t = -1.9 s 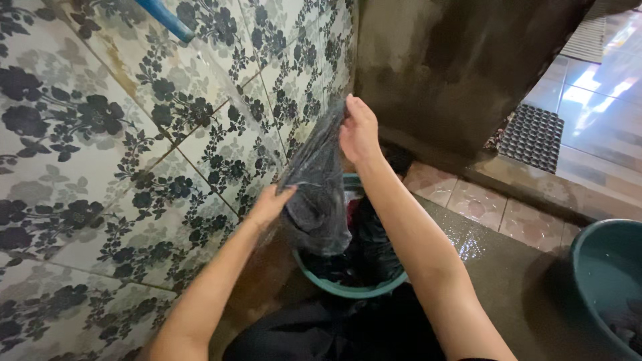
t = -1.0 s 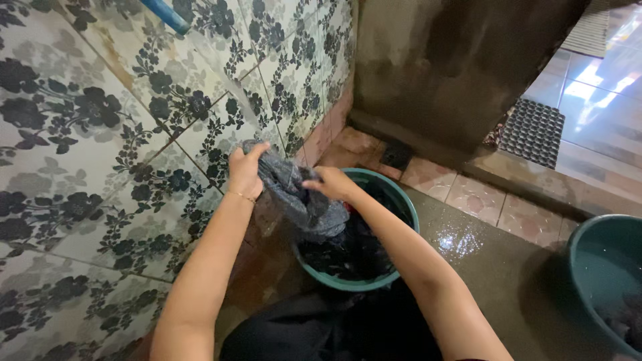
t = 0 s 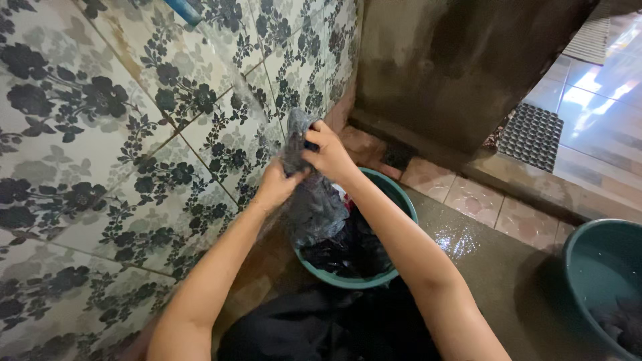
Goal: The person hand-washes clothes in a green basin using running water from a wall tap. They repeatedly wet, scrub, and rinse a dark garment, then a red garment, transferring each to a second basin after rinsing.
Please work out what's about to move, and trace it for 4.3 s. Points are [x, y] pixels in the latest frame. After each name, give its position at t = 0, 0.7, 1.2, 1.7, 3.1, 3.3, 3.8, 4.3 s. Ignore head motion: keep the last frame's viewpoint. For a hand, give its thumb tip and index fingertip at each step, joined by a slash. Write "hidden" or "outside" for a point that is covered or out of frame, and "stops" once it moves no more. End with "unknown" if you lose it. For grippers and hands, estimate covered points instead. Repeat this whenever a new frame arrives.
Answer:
dark grey garment: [309, 186] [300, 194] [304, 173] [308, 177] [323, 181] [319, 183] [305, 202] [311, 195]
left hand: [306, 172]/[297, 153] [280, 162]/[282, 153] [279, 160]/[277, 138] [270, 157]/[275, 146] [292, 171]/[288, 172] [279, 155]/[280, 157] [292, 156]/[298, 148] [281, 168]/[268, 156]
right hand: [302, 155]/[299, 141] [290, 137]/[297, 143] [340, 78]/[335, 82] [332, 102]/[350, 53] [356, 111]/[352, 112] [358, 121]/[353, 122] [296, 181]/[296, 154] [312, 157]/[307, 153]

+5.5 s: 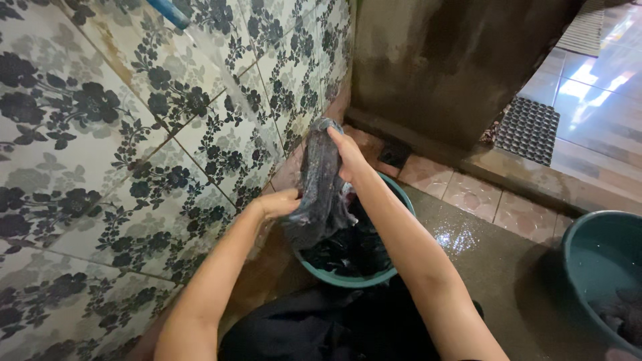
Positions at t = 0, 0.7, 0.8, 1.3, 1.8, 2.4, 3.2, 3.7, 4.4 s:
dark grey garment: [319, 191] [315, 202] [314, 209] [298, 198] [270, 173] [266, 170] [305, 171] [309, 191] [313, 184]
left hand: [312, 203]/[317, 207] [291, 187]/[273, 156] [305, 188]/[289, 149] [277, 141]/[272, 143] [217, 113]/[210, 113] [204, 103]/[198, 102] [273, 159]/[274, 153] [266, 178]/[255, 162] [261, 141]/[254, 130]
right hand: [329, 129]/[317, 137] [297, 169]/[300, 161] [287, 176]/[295, 166] [285, 180]/[282, 168] [281, 192]/[292, 173] [283, 168]/[280, 152] [326, 103]/[325, 91] [343, 158]/[343, 137] [360, 132]/[362, 122]

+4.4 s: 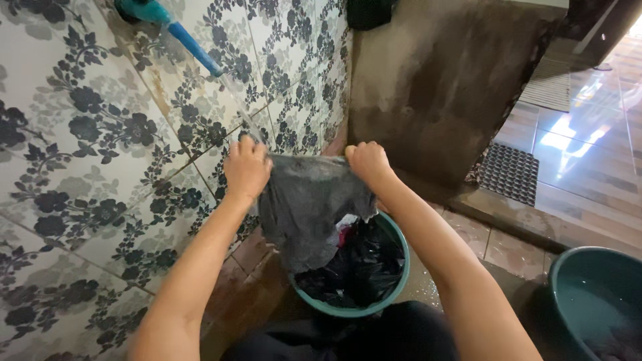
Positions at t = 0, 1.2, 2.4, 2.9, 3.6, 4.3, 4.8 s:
dark grey garment: [311, 204] [298, 227] [300, 238] [294, 220] [292, 223] [295, 215] [297, 217]
left hand: [267, 164]/[261, 155] [264, 164]/[276, 162] [275, 166]/[286, 170] [252, 172]/[276, 176] [250, 157]/[270, 161] [279, 169]/[275, 168] [288, 185]/[284, 176]
right hand: [353, 159]/[355, 151] [249, 183]/[258, 169] [278, 154]/[285, 166] [271, 189]/[273, 165] [257, 190]/[249, 169] [290, 169]/[286, 176] [282, 177]/[284, 177]

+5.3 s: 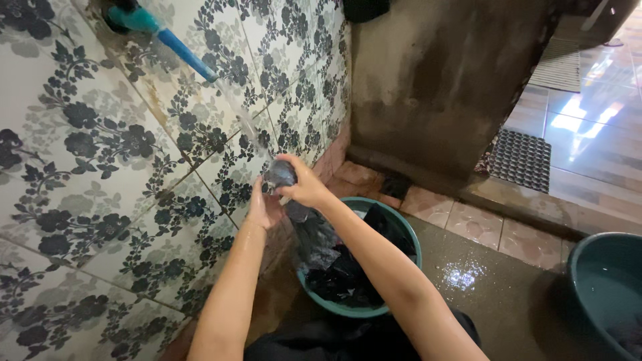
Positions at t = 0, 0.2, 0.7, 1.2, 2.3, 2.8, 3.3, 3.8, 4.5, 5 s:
dark grey garment: [303, 219] [301, 225] [302, 220] [303, 225] [300, 236] [303, 229] [304, 225] [304, 231] [301, 230] [308, 227]
left hand: [260, 176]/[278, 183] [255, 155]/[269, 166] [282, 162]/[282, 166] [294, 191]/[295, 186] [279, 159]/[282, 164] [294, 180]/[289, 174] [279, 184]/[287, 192] [272, 154]/[281, 162] [291, 181]/[291, 178] [293, 189]/[287, 178]
right hand: [278, 190]/[279, 156] [271, 211]/[263, 168] [287, 166]/[289, 168] [283, 179]/[293, 172] [270, 182]/[277, 179] [293, 176]/[297, 184] [290, 188]/[292, 168] [273, 198]/[271, 184] [286, 166]/[290, 183] [290, 170]/[299, 153]

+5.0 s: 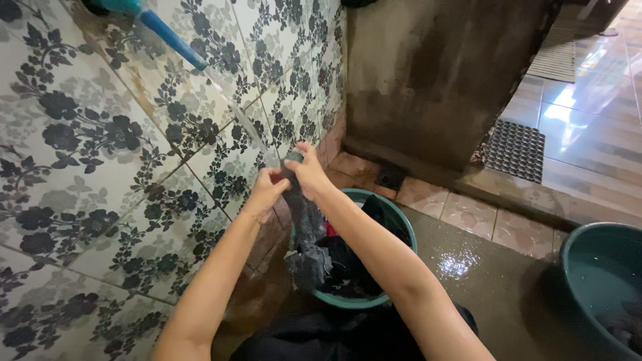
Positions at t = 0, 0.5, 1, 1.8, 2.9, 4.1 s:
dark grey garment: [305, 221] [297, 201] [289, 219] [297, 228] [295, 217] [287, 210]
left hand: [289, 181]/[283, 171] [288, 189]/[288, 187] [263, 160]/[270, 163] [258, 163]/[283, 172] [294, 190]/[290, 182] [275, 170]/[276, 169]
right hand: [286, 163]/[295, 145] [300, 148]/[318, 123] [272, 202]/[271, 156] [259, 181]/[261, 170] [278, 170]/[288, 180] [277, 174]/[281, 171]

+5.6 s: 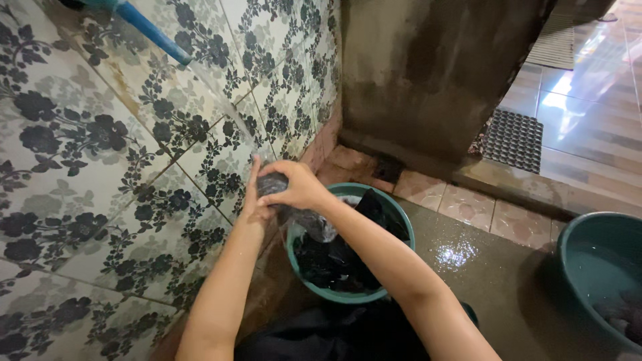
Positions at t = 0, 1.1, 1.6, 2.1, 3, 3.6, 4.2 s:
dark grey garment: [295, 209] [287, 211] [290, 201] [296, 212] [295, 188] [283, 175] [276, 184]
left hand: [256, 157]/[277, 167] [281, 178]/[277, 169] [234, 162]/[252, 170] [258, 144]/[266, 152] [270, 155]/[279, 162] [281, 182]/[271, 165] [265, 180]/[264, 162]
right hand: [262, 203]/[265, 173] [268, 165]/[277, 151] [270, 176]/[268, 134] [265, 166]/[267, 163] [320, 137]/[325, 135] [306, 153]/[312, 160] [278, 194]/[272, 147]

